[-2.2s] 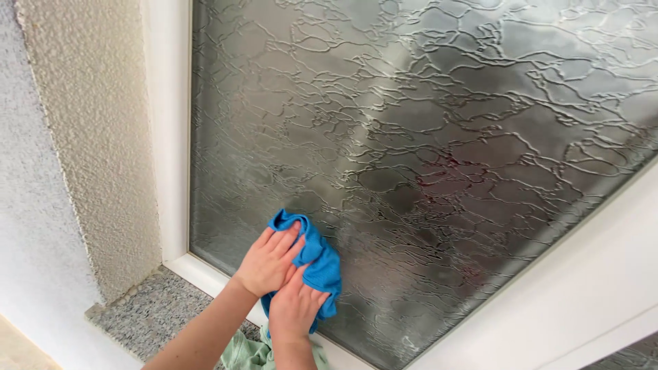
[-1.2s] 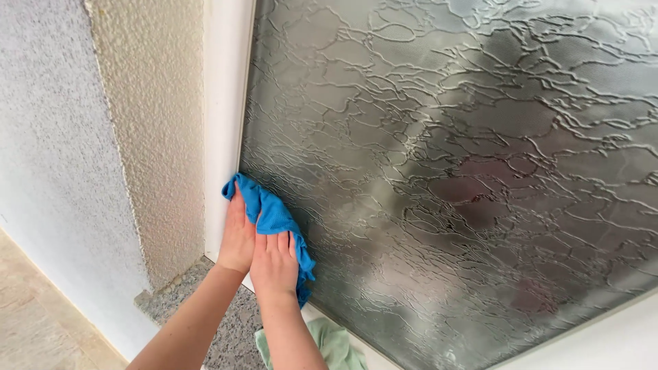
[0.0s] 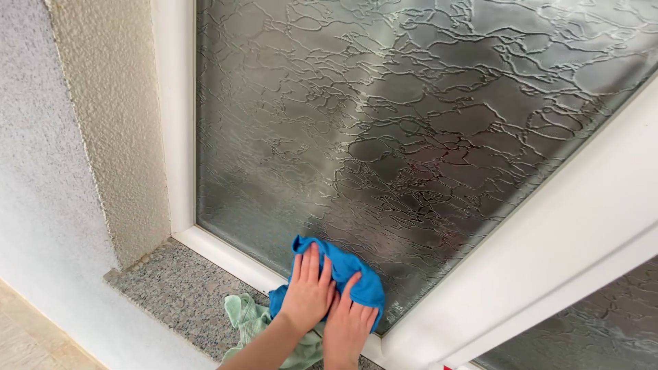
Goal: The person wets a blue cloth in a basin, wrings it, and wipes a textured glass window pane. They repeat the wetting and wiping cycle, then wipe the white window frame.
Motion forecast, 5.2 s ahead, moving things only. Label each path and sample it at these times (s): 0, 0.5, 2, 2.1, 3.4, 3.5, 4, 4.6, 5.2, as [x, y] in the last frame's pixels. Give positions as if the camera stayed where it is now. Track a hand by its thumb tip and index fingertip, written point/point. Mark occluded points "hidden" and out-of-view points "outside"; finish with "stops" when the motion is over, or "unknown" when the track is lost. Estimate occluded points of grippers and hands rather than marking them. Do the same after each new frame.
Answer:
blue cloth: [334, 280] [344, 311] [244, 263] [241, 260] [193, 189] [192, 148] outside outside outside
left hand: [335, 283]/[328, 256] [350, 326]/[369, 309] [234, 264]/[231, 245] [229, 261]/[226, 242] [160, 148]/[163, 128] [152, 98]/[156, 80] outside outside outside
right hand: [333, 289]/[358, 275] [348, 331]/[365, 319] [235, 261]/[239, 271] [231, 258]/[234, 268] [202, 162]/[203, 119] [214, 109]/[209, 74] outside outside outside

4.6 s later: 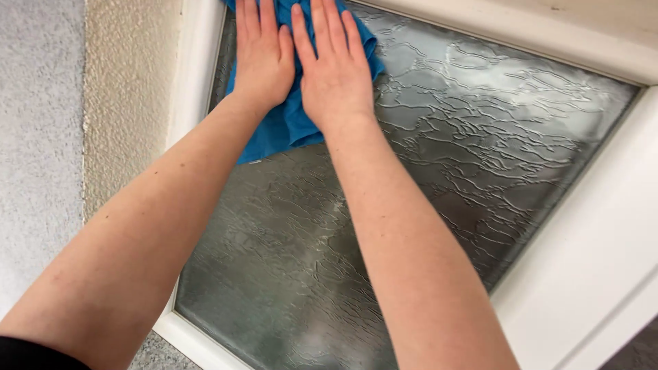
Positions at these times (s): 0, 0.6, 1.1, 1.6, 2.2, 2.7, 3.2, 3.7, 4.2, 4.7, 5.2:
blue cloth: [294, 77] [467, 126] [497, 156] [484, 173] [407, 123] [299, 106] [280, 133] [329, 192] [404, 244] [439, 282] [410, 280]
left hand: [284, 29]/outside [471, 92]/[442, 34] [559, 113]/[547, 58] [512, 188]/[560, 156] [420, 131]/[451, 95] [311, 94]/[316, 55] [279, 113]/[268, 79] [339, 190]/[334, 148] [433, 256]/[452, 216] [471, 305]/[501, 273] [426, 294]/[468, 277]
right hand: [303, 61]/[295, 5] [485, 114]/[495, 67] [520, 161]/[571, 127] [447, 193]/[502, 195] [369, 148]/[412, 139] [291, 131]/[313, 106] [284, 157]/[289, 126] [350, 225]/[345, 195] [405, 294]/[430, 266] [426, 322]/[462, 314] [371, 300]/[422, 304]

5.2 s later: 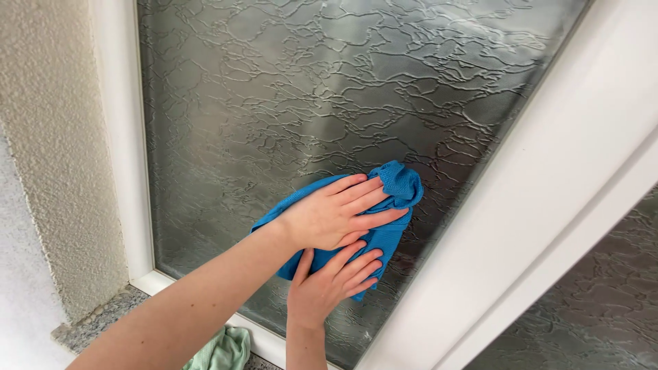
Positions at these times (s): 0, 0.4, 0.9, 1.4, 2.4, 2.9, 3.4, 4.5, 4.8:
blue cloth: [347, 224] [303, 198] [222, 152] [167, 140] [273, 219] [338, 245] [350, 263] [200, 208] [180, 200]
left hand: [364, 235]/[402, 214] [313, 204]/[346, 178] [237, 160]/[251, 123] [171, 138]/[162, 98] [281, 223]/[261, 184] [350, 252]/[352, 214] [368, 284]/[385, 252] [204, 213]/[209, 185] [180, 205]/[177, 175]
right hand: [311, 248]/[363, 245] [279, 230]/[316, 218] [218, 192]/[238, 168] [186, 179]/[176, 147] [286, 256]/[285, 233] [339, 286]/[356, 264] [336, 304]/[365, 293] [205, 249]/[208, 225] [189, 241]/[183, 216]

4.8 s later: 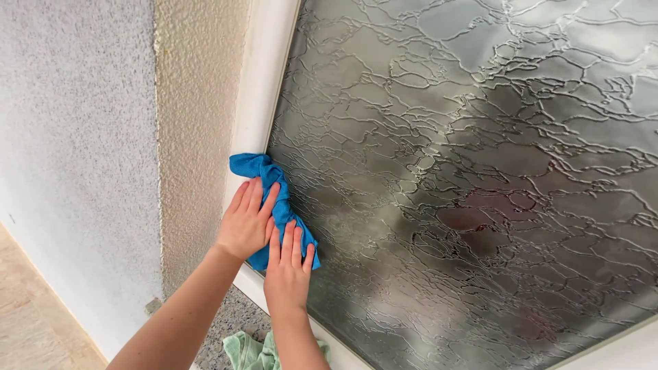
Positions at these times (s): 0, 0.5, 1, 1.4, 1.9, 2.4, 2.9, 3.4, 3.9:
blue cloth: [276, 211] [305, 260] [370, 315] [423, 361] [413, 369] [321, 293] [262, 253] [250, 261] [271, 296]
left hand: [274, 216]/[278, 185] [309, 267]/[303, 233] [376, 323]/[380, 291] outside/[448, 364] outside/[440, 359] [322, 296]/[308, 262] [264, 256]/[246, 228] [250, 275]/[241, 248] [271, 302]/[262, 269]
right hand: [275, 255]/[276, 229] [317, 303]/[314, 278] [372, 361]/[374, 334] outside outside [329, 326]/[326, 302] [275, 278]/[265, 254] [257, 286]/[255, 268] [273, 315]/[276, 314]

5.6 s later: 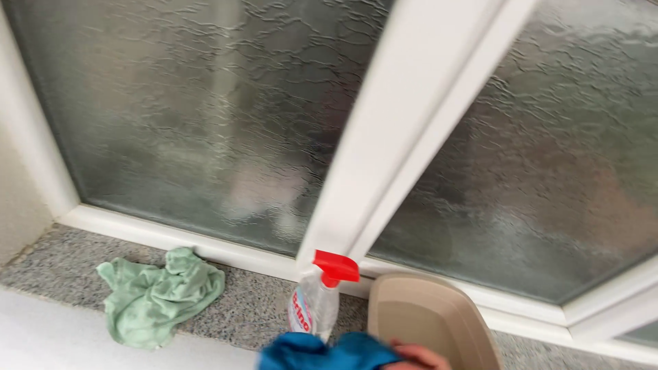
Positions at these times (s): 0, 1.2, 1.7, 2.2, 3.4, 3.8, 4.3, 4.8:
blue cloth: [327, 354] [416, 344] [409, 346] [411, 348] [438, 317] [443, 308] [452, 326] [409, 329]
left hand: [368, 367]/[364, 334] [400, 369]/[417, 300] [390, 360]/[417, 305] outside/[417, 314] [456, 247]/[451, 252] [456, 217]/[460, 227] [477, 258]/[477, 258] [400, 332]/[412, 321]
right hand: [420, 366]/[413, 349] [415, 327]/[429, 299] [403, 340]/[416, 310] [420, 361]/[428, 305] [473, 330]/[469, 318] [488, 319]/[477, 312] [483, 285]/[476, 276] [419, 348]/[430, 316]

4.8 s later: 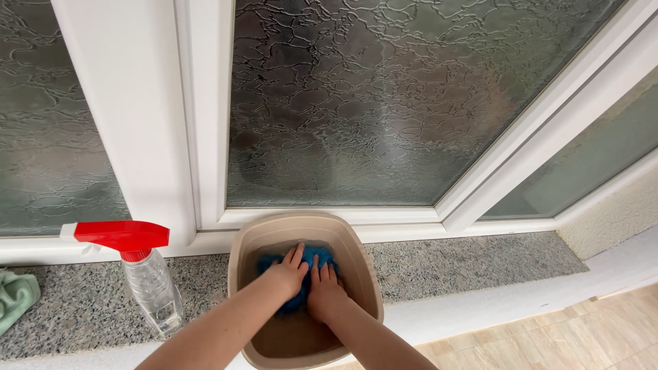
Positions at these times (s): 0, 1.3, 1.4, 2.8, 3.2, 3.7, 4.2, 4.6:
blue cloth: [300, 275] [348, 226] [347, 223] [320, 239] [329, 267] [340, 270] [321, 274] [318, 272]
left hand: [290, 282]/[303, 268] [333, 246]/[328, 240] [332, 244]/[322, 230] [315, 208]/[331, 164] [326, 276]/[351, 248] [310, 273]/[354, 232] [303, 268]/[308, 269] [297, 286]/[298, 281]
right hand: [310, 290]/[318, 257] [423, 163]/[415, 166] [437, 175]/[430, 173] [339, 240]/[303, 269] [352, 240]/[303, 257] [331, 291]/[313, 284] [322, 290]/[325, 279] [330, 280]/[324, 268]

